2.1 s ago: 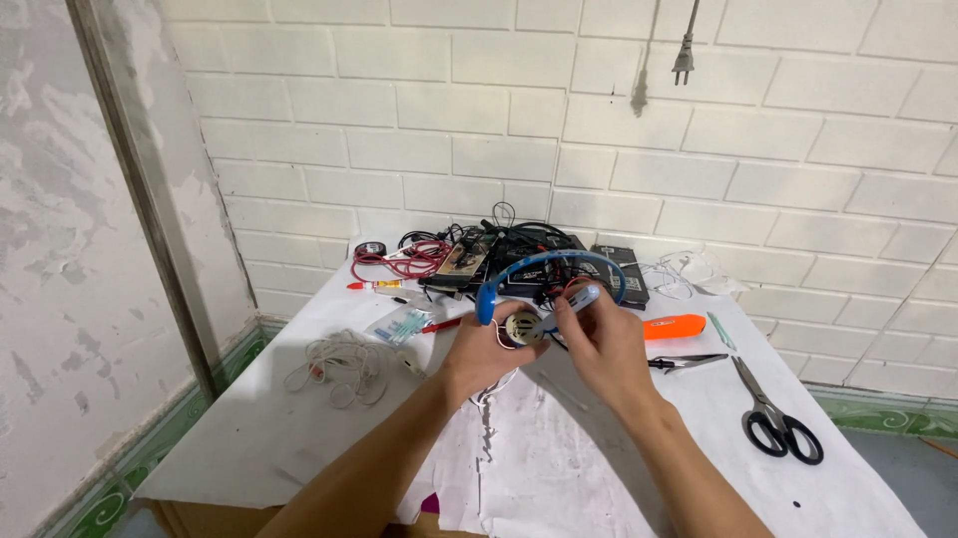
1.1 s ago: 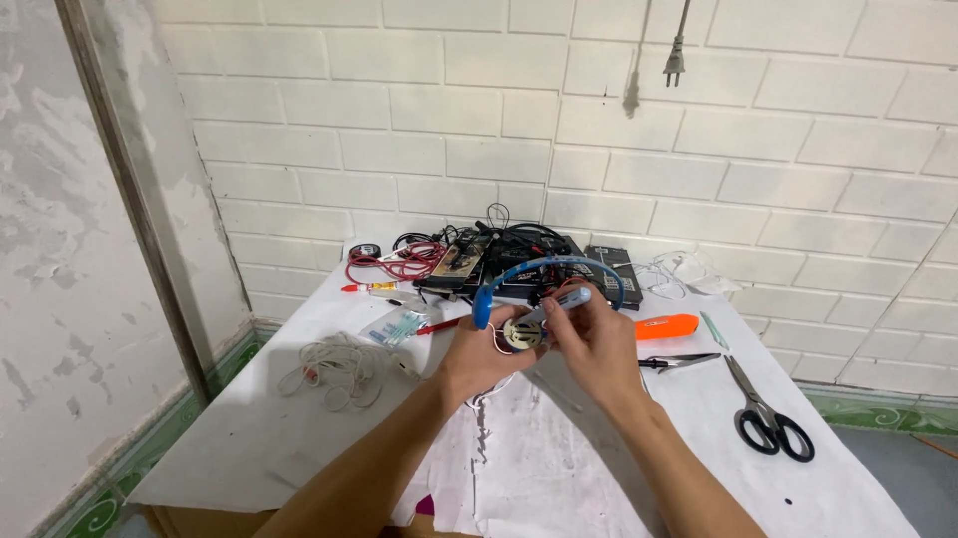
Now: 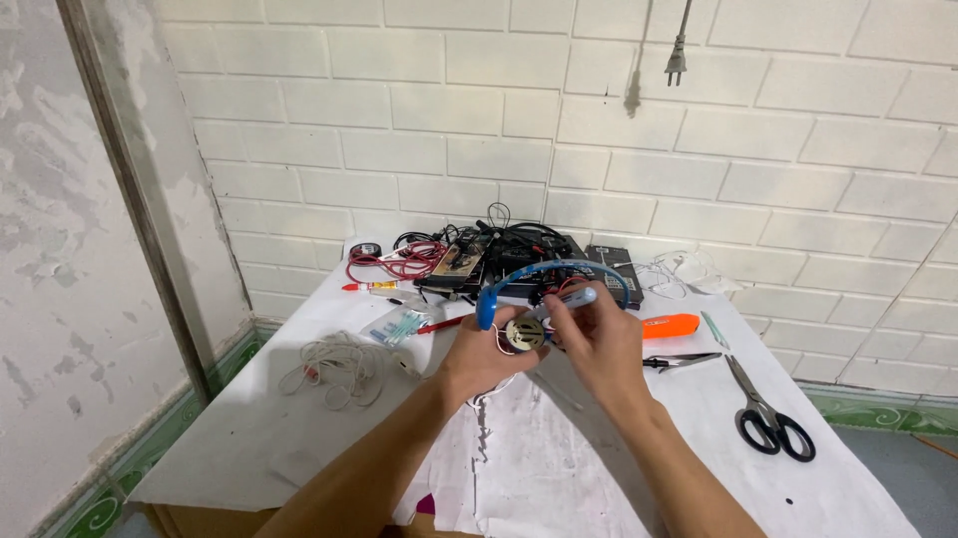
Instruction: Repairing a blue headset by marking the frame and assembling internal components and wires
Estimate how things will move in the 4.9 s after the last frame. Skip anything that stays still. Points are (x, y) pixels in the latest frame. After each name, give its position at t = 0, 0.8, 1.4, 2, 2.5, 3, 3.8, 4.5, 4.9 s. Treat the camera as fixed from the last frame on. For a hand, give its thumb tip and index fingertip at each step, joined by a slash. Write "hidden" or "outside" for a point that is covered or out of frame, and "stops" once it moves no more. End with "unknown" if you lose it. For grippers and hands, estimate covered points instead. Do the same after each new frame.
light blue pen-shaped tool: (572, 302) (560, 316) stops
left hand: (546, 352)/(536, 312) (551, 348)/(534, 311) (556, 351)/(539, 317) (553, 351)/(537, 315) (557, 357)/(538, 319) (552, 364)/(533, 321) (560, 365)/(542, 328) stops
right hand: (552, 302)/(560, 301) (534, 315)/(546, 319) stops

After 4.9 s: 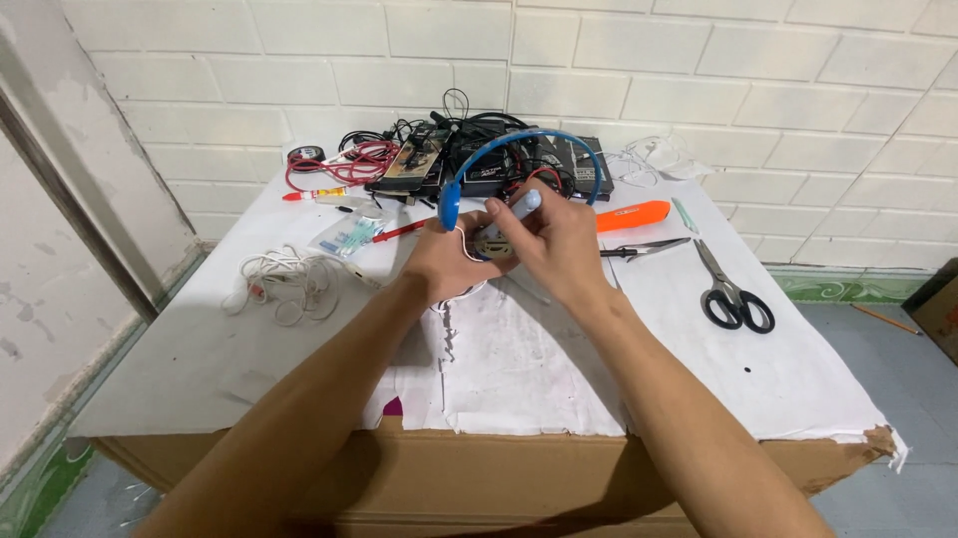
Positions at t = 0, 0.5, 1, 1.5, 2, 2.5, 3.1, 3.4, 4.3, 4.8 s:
light blue pen-shaped tool: (521, 206) (521, 207) (521, 206) (522, 206) (523, 207) (524, 207) (526, 204) (531, 205) (544, 206) (540, 203)
right hand: (492, 207)/(509, 213) (491, 206)/(509, 213) (494, 205)/(511, 212) (493, 202)/(512, 213) (495, 205)/(513, 215) (492, 206)/(515, 216) (499, 200)/(518, 217) (506, 197)/(519, 216) (531, 200)/(529, 210) (523, 200)/(529, 210)

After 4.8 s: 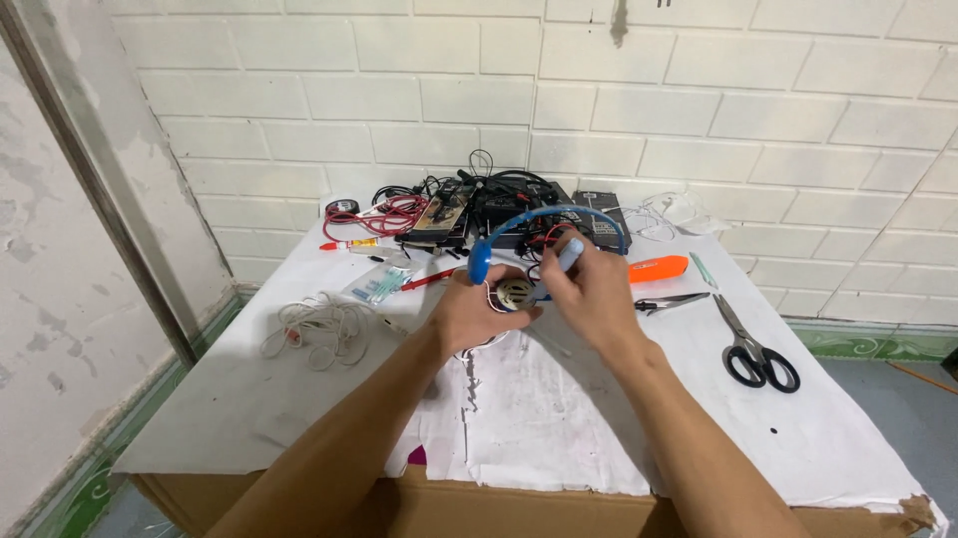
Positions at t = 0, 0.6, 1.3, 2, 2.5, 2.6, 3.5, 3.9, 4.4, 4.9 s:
light blue pen-shaped tool: (563, 260) (566, 256) (566, 256) (551, 252) (534, 254) (550, 251) (543, 255) (527, 259) (548, 243) (554, 240)
right hand: (547, 257)/(552, 266) (551, 250)/(560, 261) (545, 248)/(553, 264) (534, 254)/(542, 249) (520, 258)/(530, 266) (543, 244)/(540, 257) (533, 249)/(534, 254) (519, 258)/(515, 263) (543, 237)/(537, 251) (543, 245)/(543, 258)

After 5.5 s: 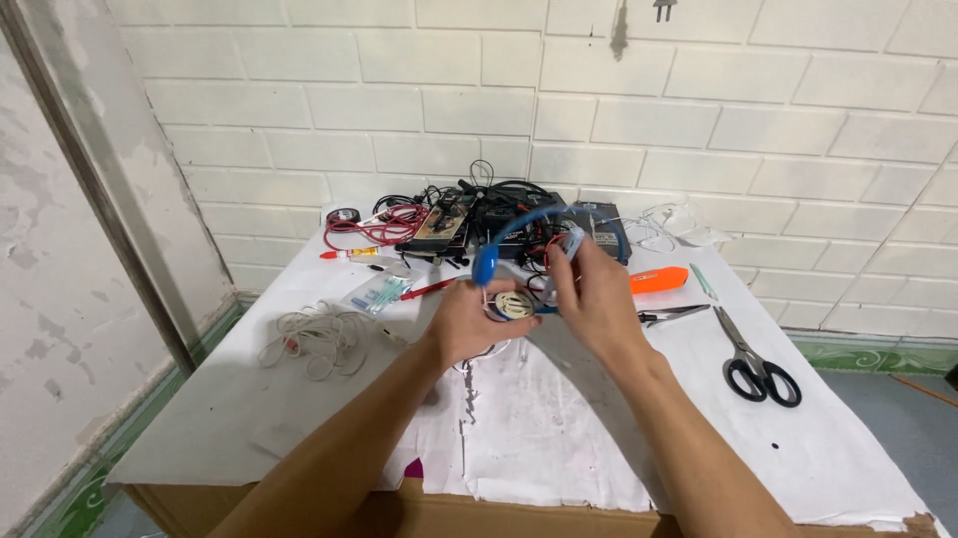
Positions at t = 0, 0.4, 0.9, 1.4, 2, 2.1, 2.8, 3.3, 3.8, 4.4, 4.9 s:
blue headset: (512, 297) (511, 288) (513, 291) (509, 290) (508, 292) (510, 289) (506, 283) stops
light blue pen-shaped tool: (567, 250) (562, 253) (546, 260) (557, 249) (549, 255) (564, 253) (559, 270) (567, 272) (570, 268) (565, 267) (577, 267)
left hand: (542, 323)/(525, 282) (533, 315)/(521, 272) (535, 316)/(521, 279) (533, 318)/(524, 282) (533, 320)/(521, 276) (538, 315)/(525, 273) (532, 308)/(517, 273) stops
right hand: (551, 252)/(556, 261) (561, 250)/(553, 259) (536, 261)/(533, 262) (545, 252)/(543, 252) (533, 255)/(538, 258) (546, 251)/(554, 253) (532, 265)/(548, 267) (547, 256)/(559, 271) (556, 251)/(558, 268) (546, 252)/(549, 264) (564, 251)/(565, 267)

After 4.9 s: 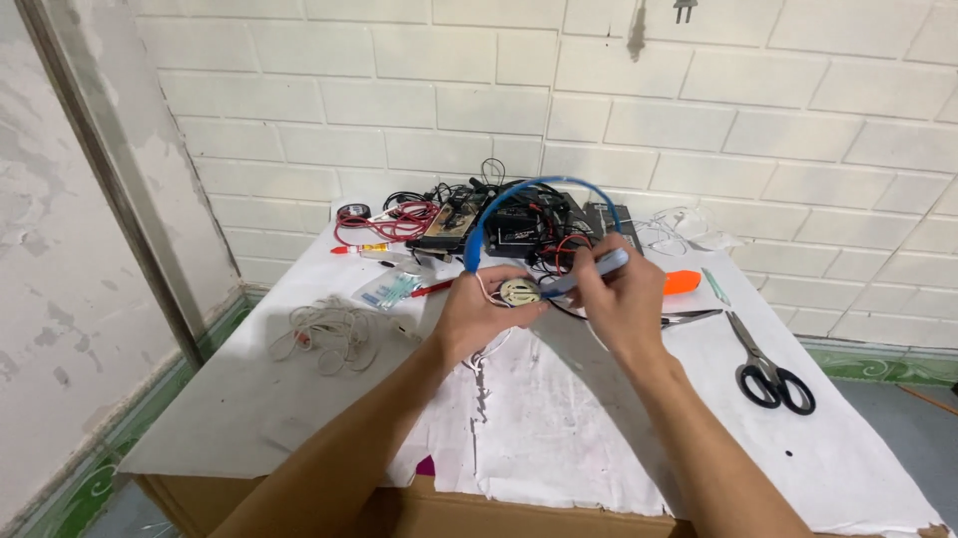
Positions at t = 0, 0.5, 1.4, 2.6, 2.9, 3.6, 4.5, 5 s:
blue headset: (516, 284) (517, 284) (525, 299) (524, 332) stops
light blue pen-shaped tool: (594, 271) (568, 280) (582, 279) (552, 303) (550, 303) (551, 293) (555, 284) (549, 297)
left hand: (542, 313)/(530, 280) (539, 313)/(534, 276) (552, 332)/(544, 291) (554, 361)/(508, 314) (535, 364)/(520, 318) (526, 359)/(509, 318) (529, 356)/(505, 325) (528, 362)/(503, 329)
right hand: (581, 254)/(581, 270) (550, 263)/(553, 280) (573, 261)/(574, 280) (534, 293)/(544, 308) (532, 291)/(544, 309) (530, 289)/(541, 307) (534, 280)/(539, 292) (529, 289)/(536, 302)

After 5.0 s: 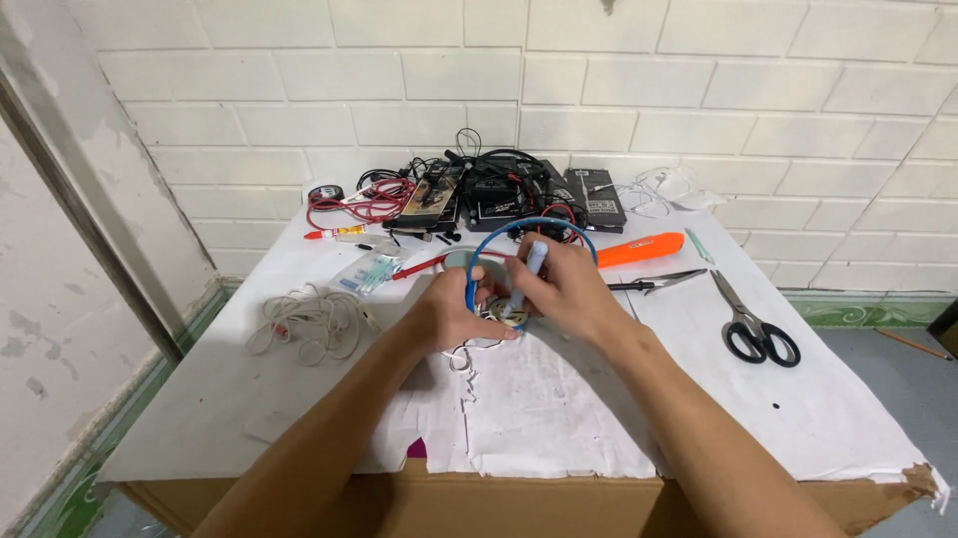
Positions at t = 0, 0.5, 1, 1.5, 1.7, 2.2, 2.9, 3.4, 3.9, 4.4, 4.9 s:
blue headset: (503, 305) (505, 305) (501, 304) (504, 305) (505, 304) (515, 297) (503, 298) (482, 308) (481, 307) (483, 312) (478, 315)
light blue pen-shaped tool: (530, 269) (533, 266) (532, 265) (527, 263) (527, 259) hidden hidden (648, 326) hidden hidden hidden
left hand: (513, 336)/(486, 305) (513, 337)/(481, 305) (511, 336)/(481, 305) (515, 334)/(486, 304) (513, 335)/(477, 304) (508, 270)/(482, 269) (494, 258)/(479, 252) (476, 284)/(459, 279) (476, 289)/(465, 279) (490, 308)/(475, 291) (486, 310)/(445, 292)
right hand: (508, 262)/(517, 275) (512, 261)/(523, 273) (512, 266)/(526, 277) (504, 265)/(518, 271) (507, 265)/(523, 268) (627, 285)/(669, 325) (610, 306)/(675, 353) (638, 340)/(669, 335) (664, 271)/(667, 256) (583, 277)/(585, 274) (548, 316)/(558, 310)

